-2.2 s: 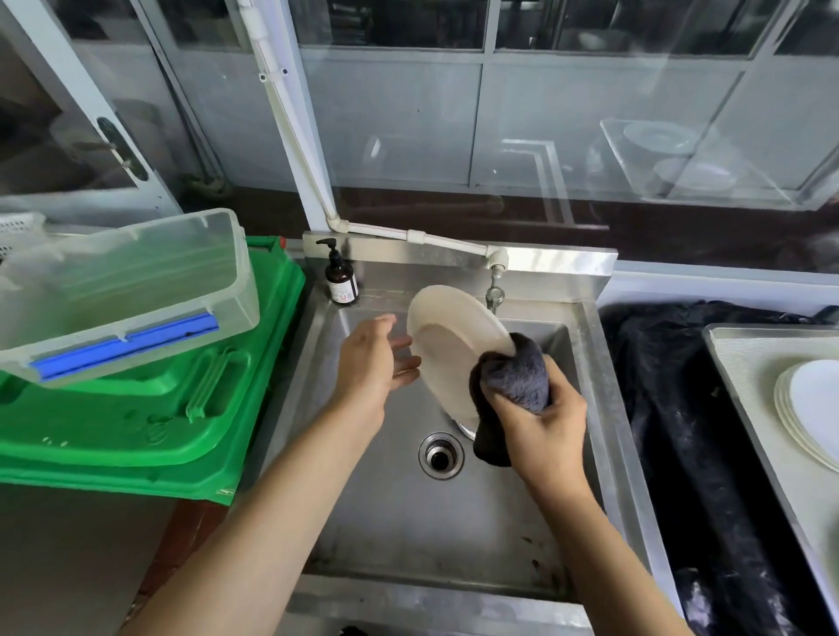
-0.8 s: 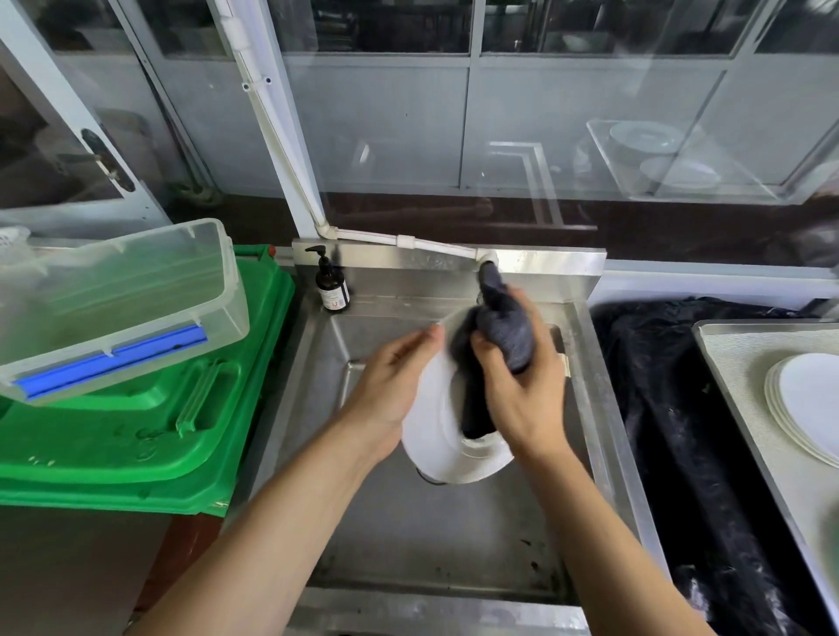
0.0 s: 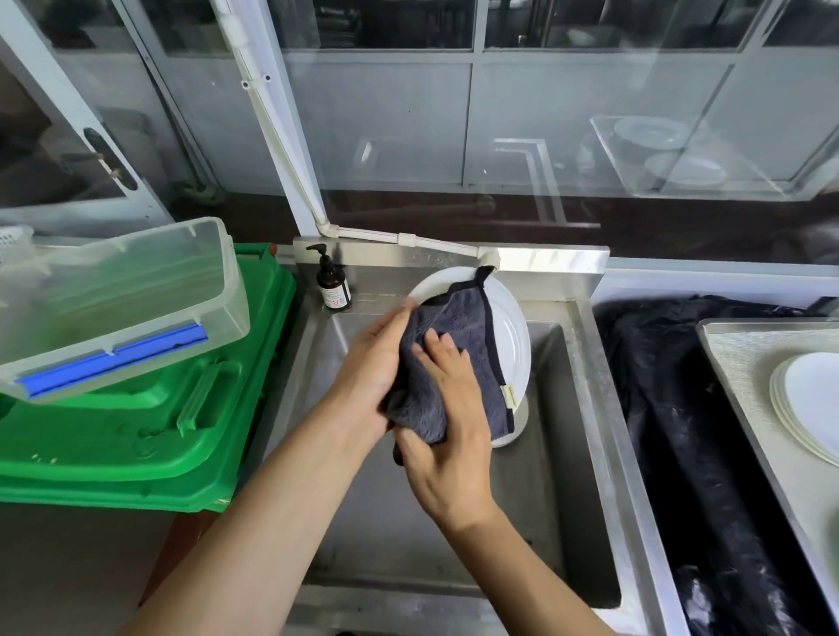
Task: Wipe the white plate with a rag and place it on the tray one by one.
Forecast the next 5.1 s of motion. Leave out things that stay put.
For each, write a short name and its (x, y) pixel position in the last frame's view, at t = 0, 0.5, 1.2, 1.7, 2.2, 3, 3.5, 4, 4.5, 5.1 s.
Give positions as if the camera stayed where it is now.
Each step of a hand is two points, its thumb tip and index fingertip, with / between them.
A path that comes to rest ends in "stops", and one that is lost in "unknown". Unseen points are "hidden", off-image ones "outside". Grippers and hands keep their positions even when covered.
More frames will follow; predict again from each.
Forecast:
white plate: (467, 351) (437, 347) (448, 356) (460, 357) (453, 373) (441, 352) (455, 371) (467, 389) (466, 351) (518, 427)
dark gray rag: (452, 361) (493, 387) (469, 327) (459, 349) (479, 335) (479, 399) (455, 338) (486, 348) (487, 449) (637, 550)
left hand: (414, 306)/(435, 311) (385, 293)/(400, 295) (418, 294)/(433, 299) (417, 303)/(430, 307) (414, 310)/(429, 317) (389, 303)/(405, 311) (403, 309)/(415, 316) (420, 328)/(428, 335) (420, 312)/(427, 318) (478, 376)/(484, 384)
right hand: (399, 403)/(415, 346) (487, 382)/(500, 344) (426, 342)/(448, 278) (429, 372)/(445, 312) (460, 333)/(464, 284) (454, 442)/(466, 389) (413, 390)/(422, 332) (480, 345)/(484, 305) (490, 449)/(496, 414) (601, 554)/(640, 519)

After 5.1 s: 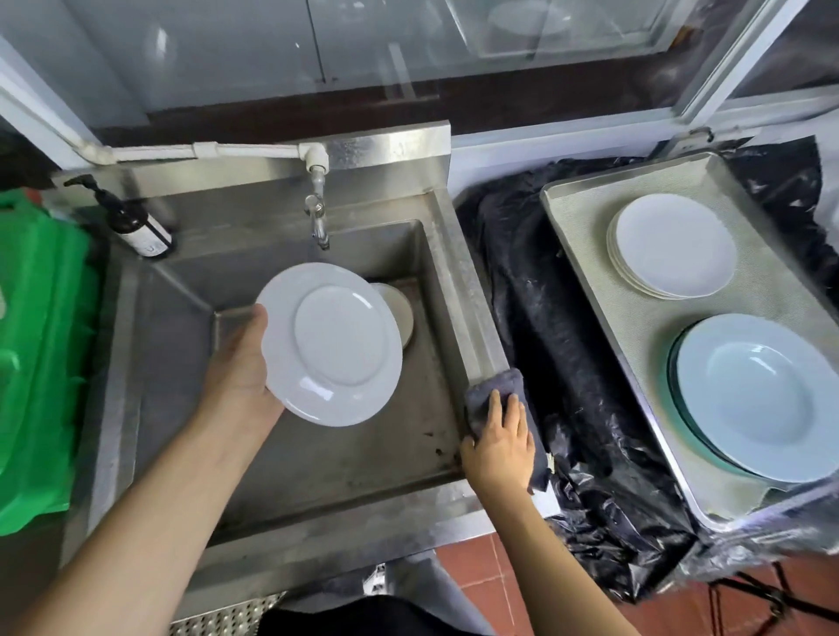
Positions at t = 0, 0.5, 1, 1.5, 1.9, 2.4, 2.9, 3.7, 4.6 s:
white plate: (329, 344) (353, 347) (343, 344) (425, 323) (570, 297) (677, 262) (684, 243) stops
left hand: (273, 298)/(291, 305) (274, 311)/(296, 311) (237, 352)/(265, 353) (316, 319)/(329, 316) (484, 291)/(488, 282) (612, 252)/(627, 246) (630, 242)/(657, 239) (636, 251)/(659, 236) (395, 362)/(417, 345)
right hand: (468, 432)/(501, 392) (429, 386)/(436, 344) (425, 355)/(427, 372) (515, 314)/(514, 316) (676, 306)/(655, 302) (755, 276)/(740, 269) (747, 255)/(733, 254) (723, 256)/(713, 242) (471, 336)/(456, 329)

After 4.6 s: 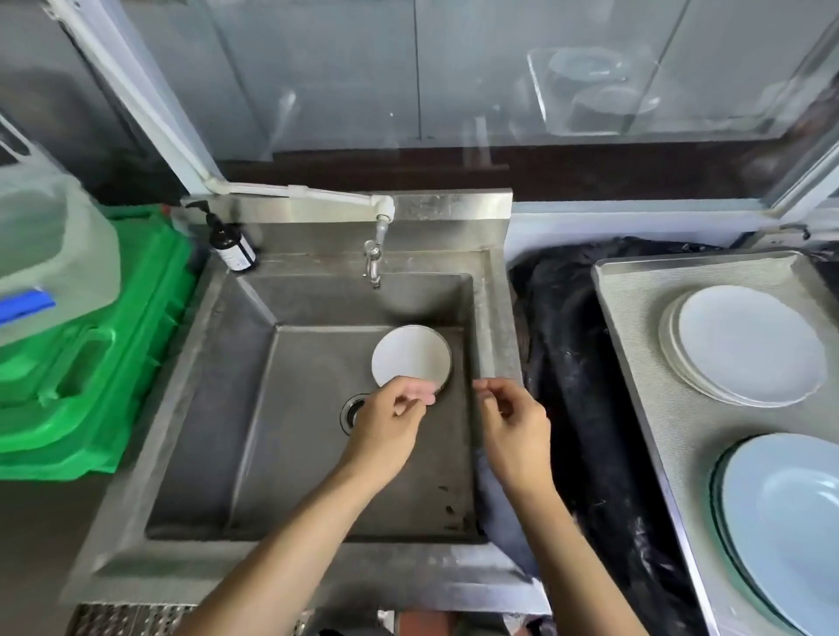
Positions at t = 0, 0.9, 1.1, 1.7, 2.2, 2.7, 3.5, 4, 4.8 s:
white plate: (410, 359) (410, 359) (410, 359) (410, 362) (383, 368) (347, 420) (335, 401) (350, 411) (363, 407)
dark gray rag: (502, 518) (502, 518) (502, 518) (502, 518) (502, 518) (502, 518) (502, 518) (502, 518) (526, 470)
left hand: (407, 405)/(430, 394) (338, 418)/(351, 408) (352, 399)/(365, 388) (375, 368)/(381, 360) (341, 384)/(343, 371) (309, 440)/(306, 433) (292, 384)/(312, 385) (302, 376)/(321, 385) (299, 355)/(323, 365)
right hand: (486, 395)/(473, 386) (414, 418)/(407, 412) (427, 398)/(422, 389) (443, 378)/(449, 368) (421, 378)/(421, 366) (387, 405)/(394, 405) (371, 441)/(388, 425) (448, 460)/(454, 439) (519, 478)/(546, 461)

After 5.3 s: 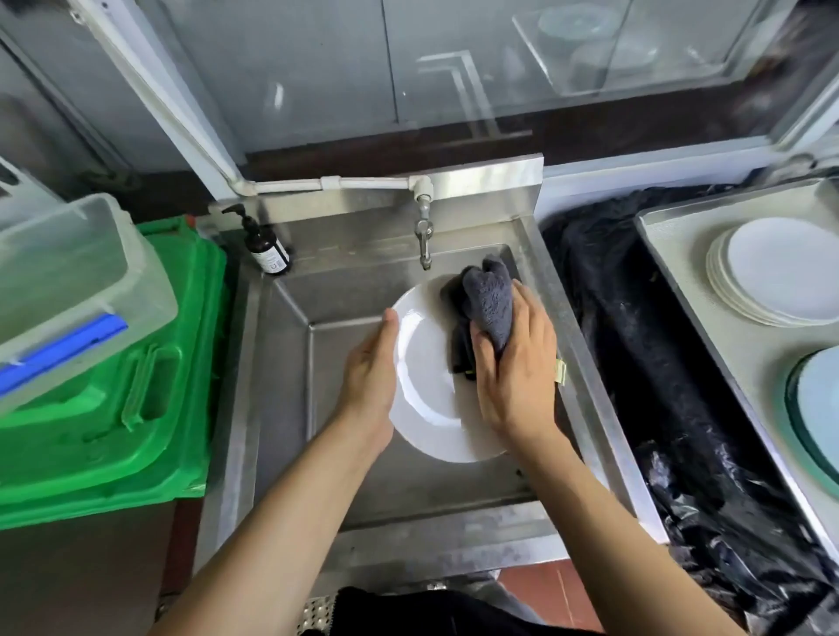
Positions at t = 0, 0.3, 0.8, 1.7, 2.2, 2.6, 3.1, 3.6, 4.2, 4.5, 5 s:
white plate: (461, 370) (442, 359) (403, 342) (387, 325) (396, 325) (375, 310) (410, 319) (383, 312) (371, 308) (361, 294) (367, 293)
dark gray rag: (482, 312) (425, 303) (407, 295) (412, 285) (386, 314) (445, 341) (421, 276) (376, 337) (417, 271) (422, 341) (381, 344)
left hand: (394, 309)/(419, 317) (368, 302)/(395, 308) (326, 290)/(352, 297) (312, 274)/(342, 284) (323, 284)/(349, 290) (288, 256)/(309, 263) (340, 267)/(366, 264) (309, 271)/(336, 280) (284, 271)/(310, 279) (266, 260)/(292, 266) (274, 263)/(313, 270)
right hand: (483, 326)/(507, 283) (396, 331)/(409, 275) (378, 329)/(394, 272) (366, 308)/(383, 258) (348, 343)/(354, 283) (416, 376)/(425, 319) (384, 283)/(407, 227) (346, 365)/(340, 299) (400, 287)/(403, 237) (405, 372)/(408, 318) (371, 364)/(345, 328)

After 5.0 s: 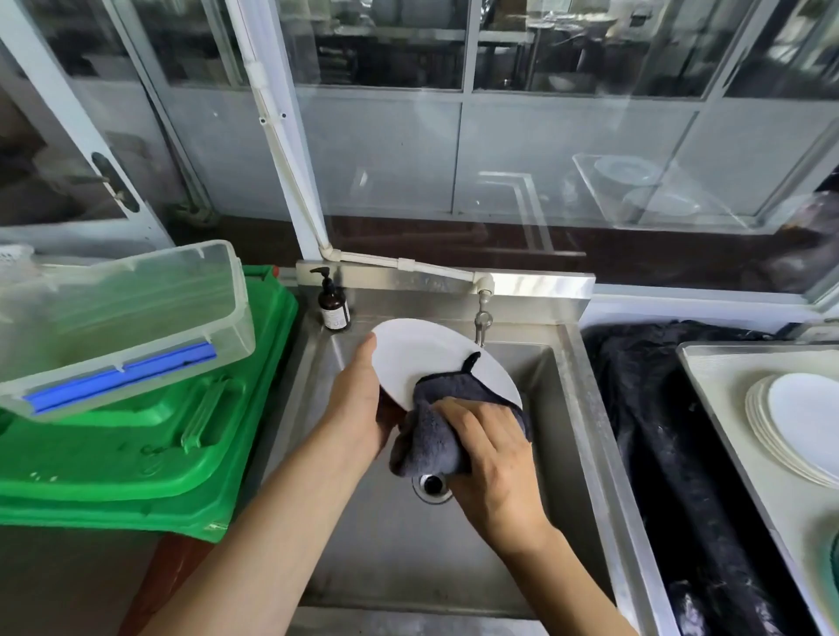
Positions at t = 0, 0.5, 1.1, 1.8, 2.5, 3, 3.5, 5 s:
white plate: (446, 374) (457, 378) (460, 392) (456, 406) (458, 383) (445, 377) (454, 409) (439, 378)
dark gray rag: (448, 422) (532, 413) (538, 372) (454, 360) (448, 391) (507, 411) (469, 375) (480, 411)
left hand: (376, 334)/(401, 345) (381, 342)/(397, 352) (410, 337)/(422, 340) (414, 347)/(436, 345) (402, 331)/(426, 346) (391, 328)/(407, 335) (412, 346)/(433, 349) (393, 328)/(403, 335)
right hand: (445, 441)/(435, 404) (533, 380)/(521, 372) (533, 354)/(541, 344) (441, 356)/(454, 316) (411, 423)/(426, 356) (501, 413)/(519, 380) (446, 384)/(463, 327) (474, 413)/(491, 376)

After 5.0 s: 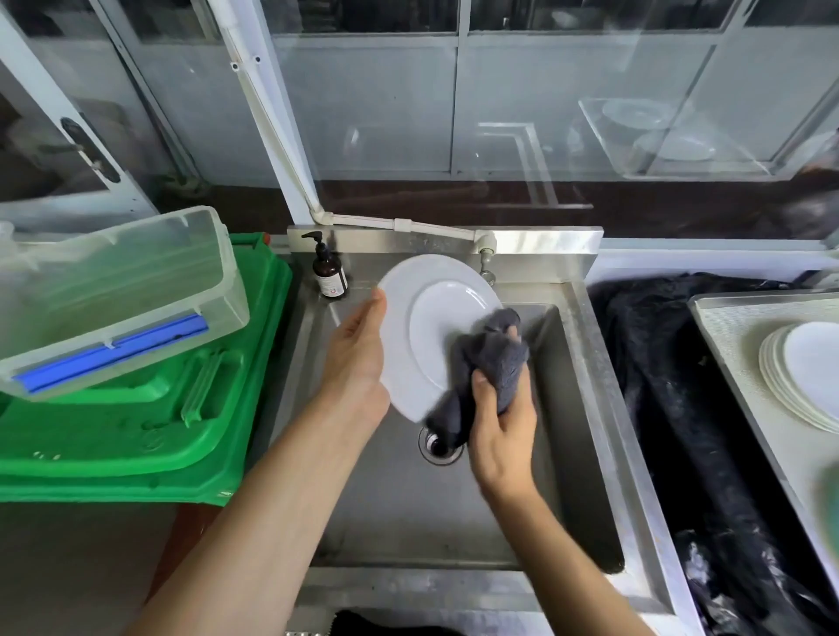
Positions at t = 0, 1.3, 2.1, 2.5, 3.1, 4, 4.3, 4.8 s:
white plate: (439, 341) (520, 403) (546, 435) (553, 421) (598, 430) outside outside outside
dark gray rag: (482, 374) (619, 419) (618, 523) stops
left hand: (387, 290)/(399, 297) (470, 354)/(480, 353) (493, 385)/(510, 389) (451, 397)/(459, 403) (509, 399)/(527, 389) (790, 373)/(796, 376) (797, 358)/(806, 366) (804, 358)/(809, 370)
right hand: (477, 376)/(494, 337) (628, 429)/(647, 426) (615, 469)/(615, 433) (624, 457)/(615, 469) (685, 443)/(700, 442) outside outside outside

